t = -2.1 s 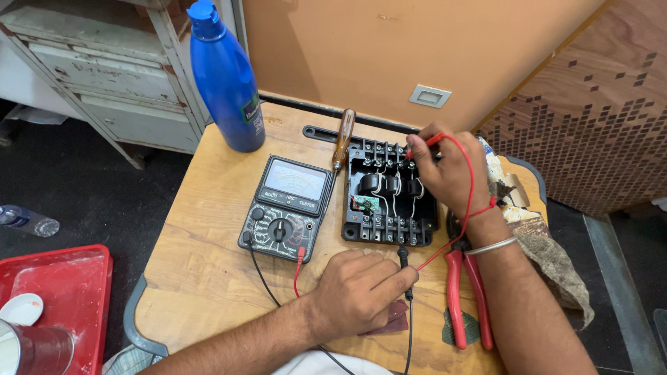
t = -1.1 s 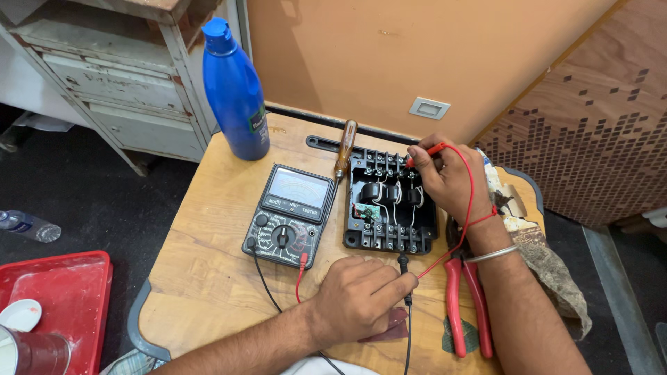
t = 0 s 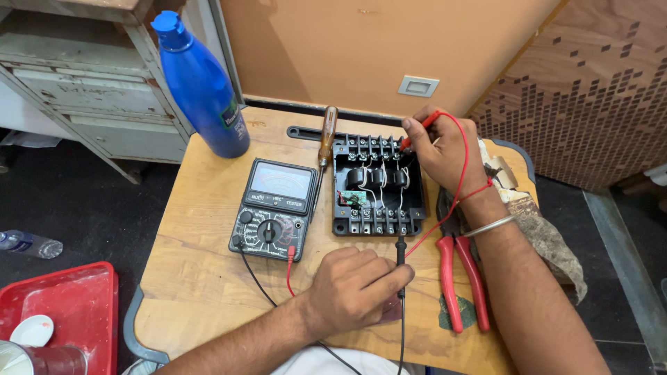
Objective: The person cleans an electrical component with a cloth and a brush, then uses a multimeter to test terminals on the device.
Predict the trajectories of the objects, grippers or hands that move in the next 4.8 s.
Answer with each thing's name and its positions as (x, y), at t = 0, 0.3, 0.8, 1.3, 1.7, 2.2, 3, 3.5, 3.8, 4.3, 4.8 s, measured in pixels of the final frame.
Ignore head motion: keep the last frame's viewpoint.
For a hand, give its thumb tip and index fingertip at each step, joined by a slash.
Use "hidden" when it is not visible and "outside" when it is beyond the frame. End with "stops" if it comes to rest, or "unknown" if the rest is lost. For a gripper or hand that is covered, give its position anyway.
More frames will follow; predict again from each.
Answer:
red multimeter probe: (420, 128) (418, 127) (418, 128) (419, 129) (419, 128) (418, 129) (398, 135) (393, 140) (416, 123) (414, 134) (409, 190)
black multimeter probe: (401, 267) (404, 264) (403, 263) (388, 284) (383, 272) (381, 267) (370, 269) (371, 268) (380, 266) (373, 271) (299, 219)
left hand: (397, 298)/(406, 274) (397, 297)/(408, 271) (400, 300)/(408, 269) (395, 310)/(394, 290) (399, 305)/(387, 280) (397, 304)/(387, 273) (395, 304)/(374, 272) (396, 306)/(375, 272) (392, 304)/(383, 273) (383, 301)/(379, 275) (314, 223)/(310, 208)
right hand: (408, 120)/(410, 131) (406, 119)/(409, 129) (405, 119)/(409, 130) (407, 118)/(412, 129) (406, 120)/(411, 129) (405, 120)/(411, 130) (390, 131)/(391, 132) (383, 138)/(386, 139) (403, 117)/(404, 125) (402, 127)/(401, 133) (406, 197)/(399, 187)

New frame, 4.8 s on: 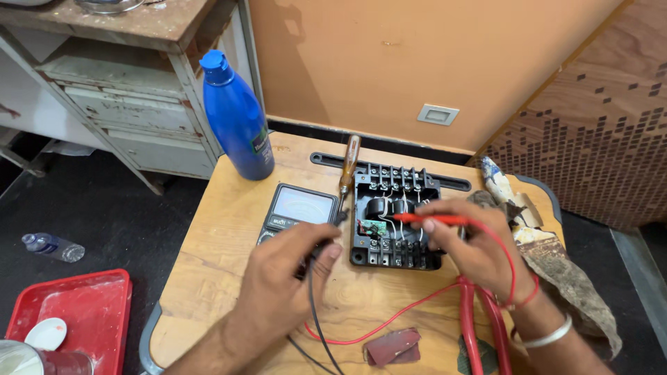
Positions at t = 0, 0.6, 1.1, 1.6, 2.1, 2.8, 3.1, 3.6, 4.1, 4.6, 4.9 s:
red multimeter probe: (429, 219) (415, 221) (402, 221) (403, 226) (403, 225) (405, 226) (402, 227) (397, 234) (399, 234) (405, 249) (422, 253)
black multimeter probe: (321, 244) (351, 246) stops
left hand: (335, 248)/(332, 233) (347, 268)/(349, 253) (353, 268)/(355, 252) (350, 271)/(354, 251) (352, 273)/(354, 253) (352, 278)/(354, 251) (351, 279)/(355, 252) (347, 277)/(353, 251) (346, 279)/(351, 257) (348, 279)/(352, 253) (347, 277)/(353, 259)
right hand: (426, 225)/(419, 215) (422, 222)/(421, 218) (407, 225)/(403, 217) (408, 228)/(405, 219) (407, 229)/(405, 220) (407, 228)/(406, 220) (406, 231)/(404, 223) (404, 237)/(403, 227) (401, 237)/(401, 229) (405, 254)/(413, 250) (420, 256)/(422, 254)

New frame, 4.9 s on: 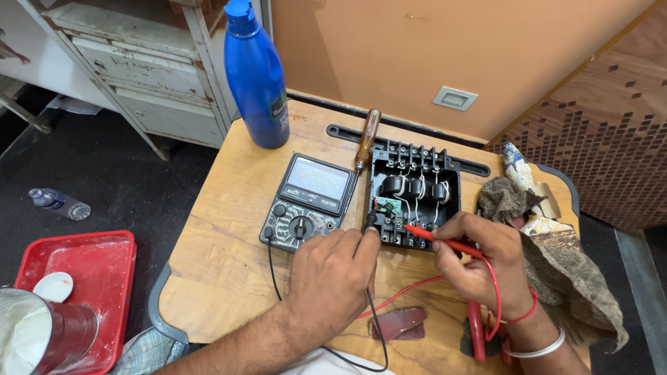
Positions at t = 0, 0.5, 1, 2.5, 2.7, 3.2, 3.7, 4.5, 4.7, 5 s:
red multimeter probe: (441, 240) (421, 239) (419, 242) (437, 232) (436, 232) (420, 237) (425, 232) (444, 212) stops
left hand: (362, 259)/(370, 241) (368, 257)/(370, 240) (367, 260)/(370, 242) (366, 258)/(369, 244) (368, 259)/(369, 244) (368, 259)/(370, 243) (366, 258)/(368, 244) (373, 249)/(374, 236) stops
right hand: (438, 243)/(441, 241) (419, 244)/(411, 231) (417, 247)/(412, 235) (433, 233)/(429, 227) (433, 232)/(429, 226) (412, 240)/(408, 231) (421, 232)/(416, 224) (441, 213)/(433, 208) stops

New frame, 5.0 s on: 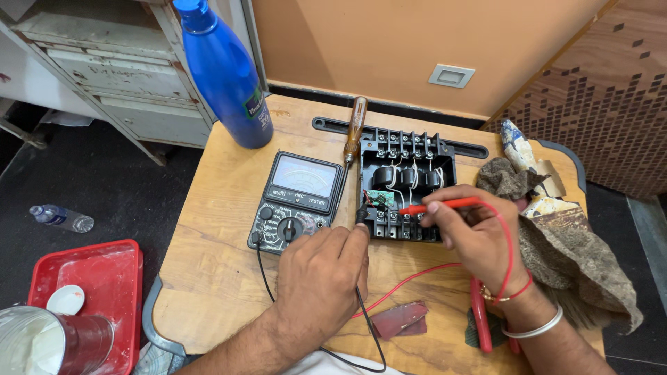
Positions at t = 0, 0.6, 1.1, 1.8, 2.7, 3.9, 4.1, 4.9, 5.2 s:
red multimeter probe: (439, 205) (434, 194) (431, 195) (425, 200) (411, 205) (438, 200) stops
left hand: (359, 250)/(361, 235) (358, 254)/(360, 237) (359, 255)/(359, 238) (358, 254)/(357, 246) (356, 258)/(355, 250) (353, 240)/(354, 223) stops
right hand: (437, 205)/(430, 199) (434, 194)/(427, 188) (430, 195)/(424, 188) (420, 203)/(415, 191) (408, 210)/(403, 198) (437, 200)/(429, 193) (432, 202)/(425, 196) (434, 203)/(426, 197) (440, 201)/(430, 197)

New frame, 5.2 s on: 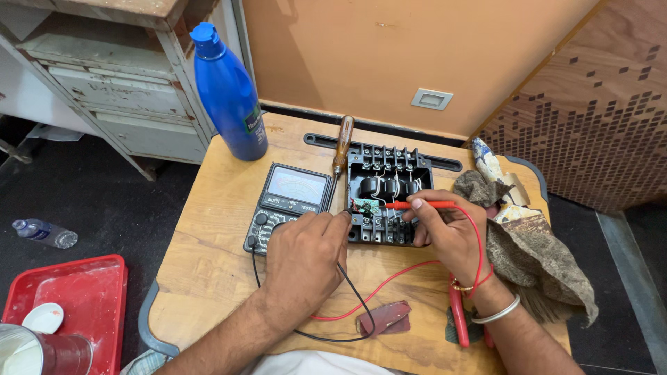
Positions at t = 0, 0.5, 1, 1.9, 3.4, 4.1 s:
red multimeter probe: (418, 205) (418, 207) (414, 209) (419, 205) (404, 205) (396, 209)
right hand: (419, 202)/(411, 199) (417, 205)/(409, 202) (408, 209)/(405, 203) (419, 203)/(412, 201) (402, 207)/(396, 199) (395, 211)/(390, 200)

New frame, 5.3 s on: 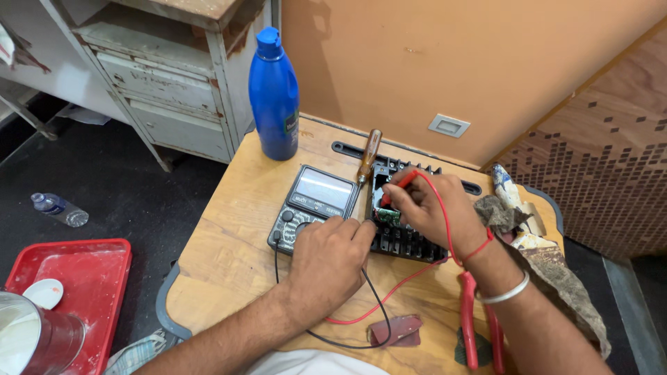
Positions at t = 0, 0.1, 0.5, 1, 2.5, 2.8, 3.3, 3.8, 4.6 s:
red multimeter probe: (399, 185) (406, 188) (421, 192) (414, 196) (406, 199) (399, 191) (404, 192) (410, 195) (411, 196)
right hand: (390, 191)/(395, 191) (393, 193)/(394, 193) (415, 190)/(410, 191) (406, 193)/(403, 196) (397, 199)/(399, 198) (387, 196)/(391, 194) (395, 193)/(396, 193) (403, 195)/(403, 194) (401, 196)/(401, 197)

